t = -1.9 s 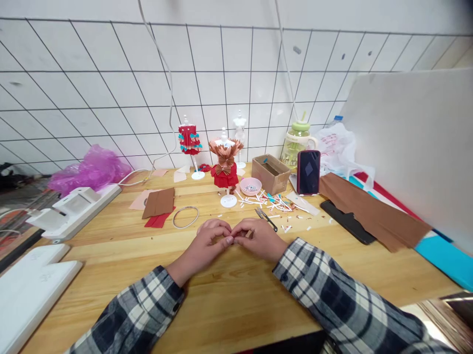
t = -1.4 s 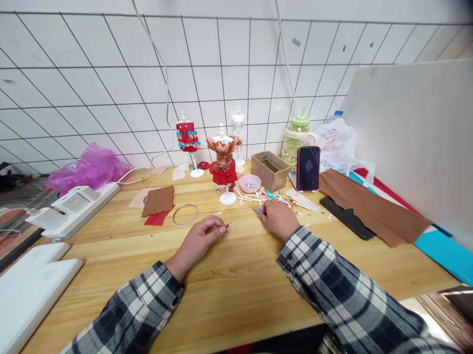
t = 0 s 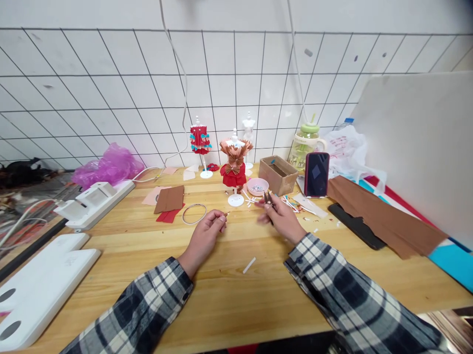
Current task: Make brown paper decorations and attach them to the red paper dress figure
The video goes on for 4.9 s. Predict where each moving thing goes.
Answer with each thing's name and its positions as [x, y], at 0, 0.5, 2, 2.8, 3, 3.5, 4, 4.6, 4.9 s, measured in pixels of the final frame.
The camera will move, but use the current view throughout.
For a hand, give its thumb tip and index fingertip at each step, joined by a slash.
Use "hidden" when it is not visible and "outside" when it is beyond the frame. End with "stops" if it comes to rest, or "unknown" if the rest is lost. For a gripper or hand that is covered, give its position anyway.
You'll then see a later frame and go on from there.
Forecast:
black thread snips: [268, 203] [265, 209] [237, 225] [238, 229] [239, 229] [238, 230] [239, 229] [250, 236] [253, 220]
folded brown paper cutout: [225, 214] [224, 211] [231, 219] [235, 224] [236, 225] [236, 226] [237, 225] [239, 227] [235, 230]
left hand: [225, 217]/[225, 222] [223, 215]/[222, 220] [231, 220]/[230, 225] [234, 225]/[234, 228] [236, 227]/[235, 230] [236, 229]/[236, 230] [236, 227]/[237, 230] [237, 232]/[242, 231] [230, 222]/[237, 221]
right hand: [263, 207]/[258, 206] [258, 206]/[256, 209] [240, 230]/[238, 235] [239, 234]/[241, 241] [239, 234]/[243, 241] [238, 232]/[242, 240] [242, 225]/[242, 236] [240, 225]/[235, 233] [241, 226]/[243, 227]

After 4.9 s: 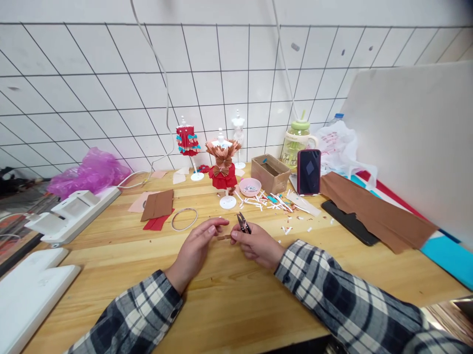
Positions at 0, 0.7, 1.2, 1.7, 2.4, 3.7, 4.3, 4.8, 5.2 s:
black thread snips: [244, 225] [247, 220] [244, 224] [245, 227] [232, 233] hidden hidden [258, 218] [240, 233]
folded brown paper cutout: [225, 237] [231, 234] [229, 235] [228, 235] [221, 222] [227, 233] [224, 229] [220, 221] [219, 220]
small brown paper petal: hidden hidden hidden hidden [231, 228] [229, 230] [224, 217] stops
left hand: [219, 229]/[227, 227] [229, 233]/[229, 238] [229, 235]/[230, 240] [230, 239]/[231, 232] [219, 227]/[221, 231] [228, 235]/[229, 238] [224, 230]/[226, 232] [220, 227]/[223, 221] [220, 226]/[217, 221]
right hand: [231, 232]/[234, 232] [233, 227]/[235, 228] [232, 234]/[232, 232] [235, 234]/[234, 232] [235, 231]/[234, 240] [231, 233]/[234, 244] [234, 231]/[236, 238] [256, 221]/[259, 219] [241, 237]/[240, 233]

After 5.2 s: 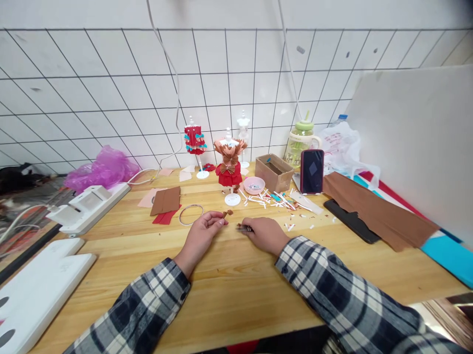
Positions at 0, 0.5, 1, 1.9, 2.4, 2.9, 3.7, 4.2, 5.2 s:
black thread snips: [245, 228] [268, 213] stops
folded brown paper cutout: [225, 215] [234, 224] [236, 228] [238, 219] [237, 222] [238, 232] [238, 230] [234, 229] [230, 226]
left hand: [226, 220]/[223, 216] [235, 230]/[232, 225] [236, 231]/[232, 229] [232, 226]/[232, 223] [235, 226]/[236, 225] [239, 234]/[238, 233] [238, 233]/[237, 232] [233, 226]/[231, 227] [230, 223]/[228, 222]
right hand: [245, 232]/[244, 229] [241, 224]/[238, 220] [238, 229]/[237, 228] [240, 222]/[241, 224] [240, 222]/[240, 223] [240, 231]/[238, 230] [240, 229]/[239, 231] [238, 234]/[238, 235] [233, 233]/[236, 233]

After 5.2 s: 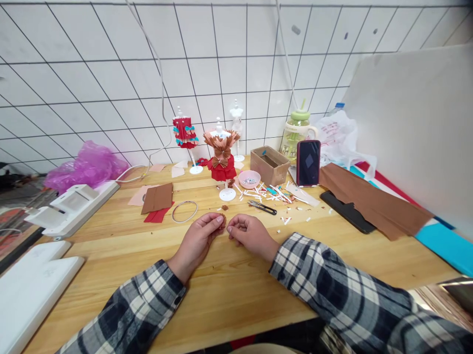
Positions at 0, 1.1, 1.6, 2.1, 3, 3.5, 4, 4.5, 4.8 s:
folded brown paper cutout: [224, 222] [228, 221] [229, 222] [232, 219] [231, 218] [231, 227] [228, 226] [228, 220] [234, 220]
left hand: [223, 220]/[222, 219] [222, 219]/[220, 217] [226, 223]/[225, 221] [231, 225]/[230, 218] [228, 223]/[230, 218] [231, 229]/[228, 231] [230, 226]/[227, 230] [218, 211]/[220, 212] [228, 182]/[226, 182]
right hand: [227, 229]/[230, 229] [234, 223]/[235, 225] [234, 226]/[235, 228] [234, 223]/[235, 222] [233, 221]/[235, 221] [234, 225]/[233, 225] [229, 227]/[231, 225] [231, 218]/[234, 220] [238, 215]/[240, 219]

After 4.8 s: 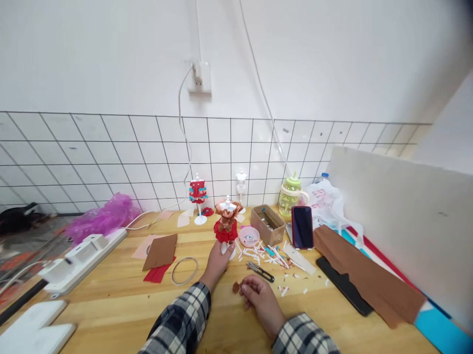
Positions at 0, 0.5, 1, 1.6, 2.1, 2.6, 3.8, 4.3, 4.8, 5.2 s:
mannequin with red and brown paper dress: [226, 226] [197, 241] [204, 237] [206, 240] [201, 237] [196, 237] [212, 232] stops
thin tape roll: [184, 270] [184, 270] [184, 270] [184, 270] [184, 270] [184, 270] [184, 270] [189, 268] [228, 287] [226, 287]
folded brown paper cutout: [236, 288] [198, 263] [204, 251] [204, 253] [202, 283] [236, 330] [235, 290] [236, 290] [234, 310] hidden
left hand: [233, 242]/[231, 239] [215, 263]/[220, 266] [217, 260]/[222, 263] [219, 265]/[220, 275] [215, 263]/[217, 266] [211, 257]/[215, 260] [219, 253]/[219, 257] [192, 278]/[187, 280] [233, 306]/[240, 296] [229, 306]/[239, 304]
right hand: [241, 283]/[242, 285] [207, 263]/[208, 260] [210, 250]/[212, 252] [210, 252]/[212, 255] [215, 256]/[219, 260] [238, 295]/[231, 294] [239, 305]/[238, 307] [245, 296]/[240, 296] [235, 302]/[233, 283] [239, 300]/[236, 290]

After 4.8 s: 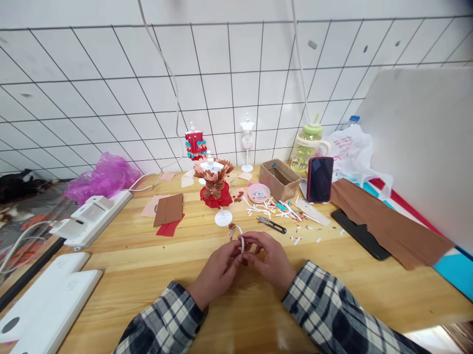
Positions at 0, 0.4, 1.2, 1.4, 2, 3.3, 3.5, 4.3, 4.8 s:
thin tape roll: [236, 241] [235, 240] [232, 244] [231, 244] [240, 250] [198, 237] stops
folded brown paper cutout: [245, 261] hidden hidden hidden hidden hidden hidden [247, 250] [240, 245]
left hand: [243, 258]/[250, 249] [239, 257]/[249, 254] [241, 257]/[246, 255] [238, 254]/[241, 258] [237, 250]/[238, 260] [244, 254]/[243, 253] [244, 250]/[245, 254] [237, 247]/[247, 241] [238, 248]/[240, 249]
right hand: [245, 254]/[242, 237] [249, 252]/[245, 243] [249, 249]/[243, 246] [248, 251]/[247, 251] [244, 262]/[243, 267] [246, 245]/[247, 247] [247, 245]/[247, 246] [245, 242]/[242, 240] [243, 246]/[240, 246]

